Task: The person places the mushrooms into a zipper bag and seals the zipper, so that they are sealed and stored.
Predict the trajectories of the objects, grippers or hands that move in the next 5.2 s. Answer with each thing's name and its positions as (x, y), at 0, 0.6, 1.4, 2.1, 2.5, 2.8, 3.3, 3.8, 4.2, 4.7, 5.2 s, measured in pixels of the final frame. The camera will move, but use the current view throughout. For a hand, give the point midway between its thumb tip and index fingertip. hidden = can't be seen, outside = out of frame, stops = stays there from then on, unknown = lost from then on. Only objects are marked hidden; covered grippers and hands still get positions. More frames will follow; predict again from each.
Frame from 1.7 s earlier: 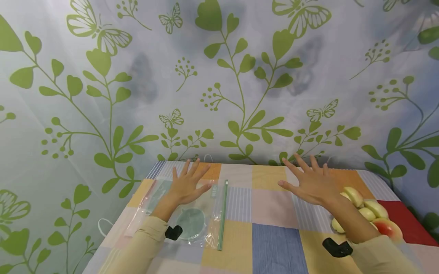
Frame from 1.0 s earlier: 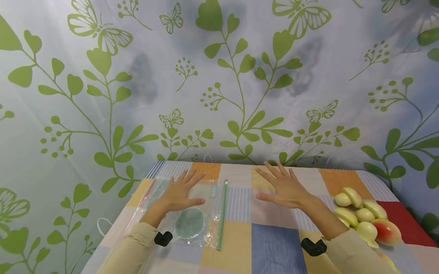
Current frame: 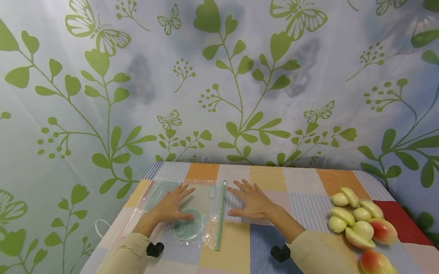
left hand: (197, 204) (197, 207) (197, 212) (197, 212) (196, 211) (194, 211) (192, 210) (193, 210) (204, 215) (204, 213) (201, 212)
right hand: (231, 201) (228, 209) (225, 212) stops

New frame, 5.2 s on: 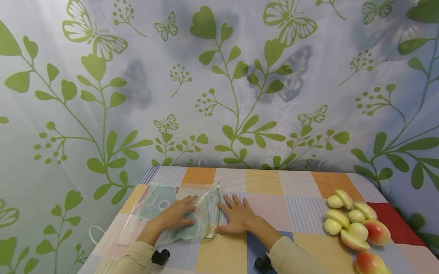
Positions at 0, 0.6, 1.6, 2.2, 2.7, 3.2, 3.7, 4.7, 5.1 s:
left hand: (198, 216) (203, 215) (209, 211) (206, 210) (208, 208) (205, 211) (208, 214) (210, 221) (210, 221)

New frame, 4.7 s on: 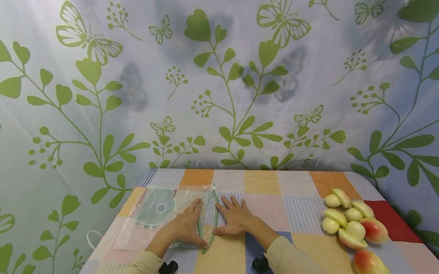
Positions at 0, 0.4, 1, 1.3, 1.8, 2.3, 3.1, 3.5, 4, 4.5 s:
right hand: (217, 217) (219, 216) (231, 210) (240, 205) (254, 202) (267, 204) (285, 207) (294, 209) (315, 214) (337, 225)

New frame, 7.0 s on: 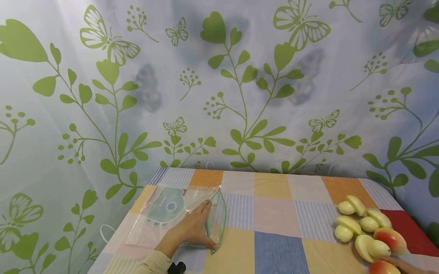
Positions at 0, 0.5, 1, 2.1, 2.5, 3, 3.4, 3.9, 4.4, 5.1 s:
red-capped toy mushroom: hidden hidden (356, 249) (303, 222) (284, 216) (255, 209) (242, 206) (227, 205) (219, 206) (218, 204)

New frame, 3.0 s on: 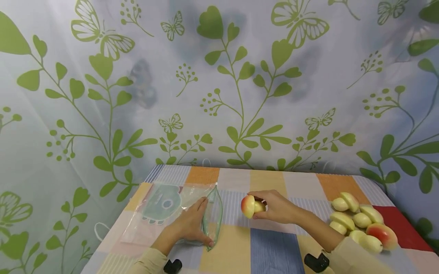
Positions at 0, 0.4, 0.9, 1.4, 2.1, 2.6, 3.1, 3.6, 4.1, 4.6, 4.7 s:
red-capped toy mushroom: (251, 206) (238, 203) (223, 202) (215, 203) (214, 201) (214, 200) (213, 201) (213, 201) (210, 199) stops
right hand: (252, 209) (239, 207) (224, 205) (216, 206) (216, 206) (217, 205) (214, 205) stops

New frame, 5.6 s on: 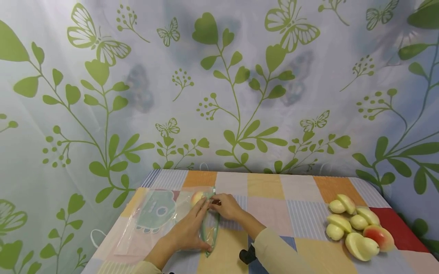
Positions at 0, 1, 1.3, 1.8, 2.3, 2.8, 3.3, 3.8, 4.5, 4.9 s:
right hand: (210, 205) (224, 200) (230, 199) (242, 199) (256, 202) (271, 206) (289, 204) (314, 212) (344, 236) (357, 247)

